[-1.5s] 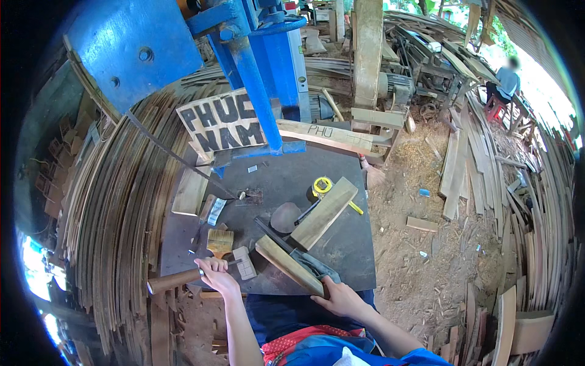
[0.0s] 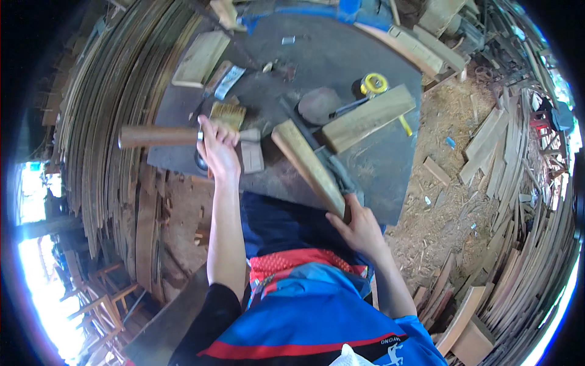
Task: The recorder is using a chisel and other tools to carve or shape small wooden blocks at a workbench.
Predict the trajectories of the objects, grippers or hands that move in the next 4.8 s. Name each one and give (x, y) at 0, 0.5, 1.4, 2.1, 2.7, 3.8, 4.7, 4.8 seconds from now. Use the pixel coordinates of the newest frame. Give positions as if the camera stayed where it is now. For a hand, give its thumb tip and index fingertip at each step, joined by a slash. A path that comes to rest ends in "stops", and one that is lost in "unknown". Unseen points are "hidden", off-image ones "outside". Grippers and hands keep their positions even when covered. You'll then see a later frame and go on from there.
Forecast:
chisel with brown wooden handle: (183, 136) (224, 111) (260, 111) (178, 114) (190, 121) (174, 165) (188, 157) (185, 155)
long wooden mallet stick: (311, 169) (312, 173) (330, 169) (271, 117) (304, 149) (293, 142) stops
left hand: (198, 116)/(213, 139) (250, 111)/(252, 116) (266, 110)/(274, 116) (193, 118)/(218, 113) (191, 125)/(199, 91) (172, 165)/(207, 158) (235, 146)/(228, 140) (233, 146)/(225, 140)
right hand: (329, 216)/(344, 202) (330, 217)/(343, 203) (336, 212)/(345, 206) (277, 163)/(291, 150) (299, 176)/(310, 177) (253, 175)/(246, 163) (295, 153)/(299, 134) (303, 165)/(307, 145)

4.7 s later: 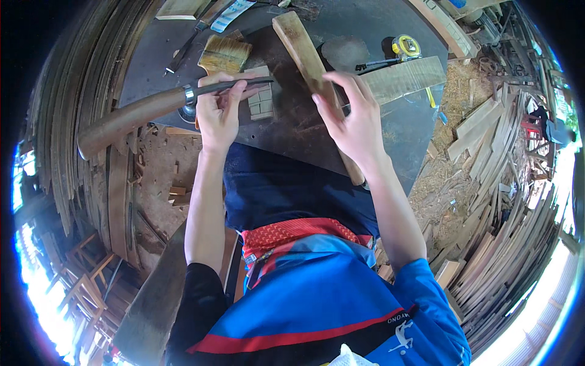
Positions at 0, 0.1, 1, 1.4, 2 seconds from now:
chisel with brown wooden handle: (174, 98) (170, 95) (170, 82) (169, 82) (168, 86)
right hand: (318, 100)/(327, 78) (324, 116)/(335, 93) (325, 130)/(341, 100) stops

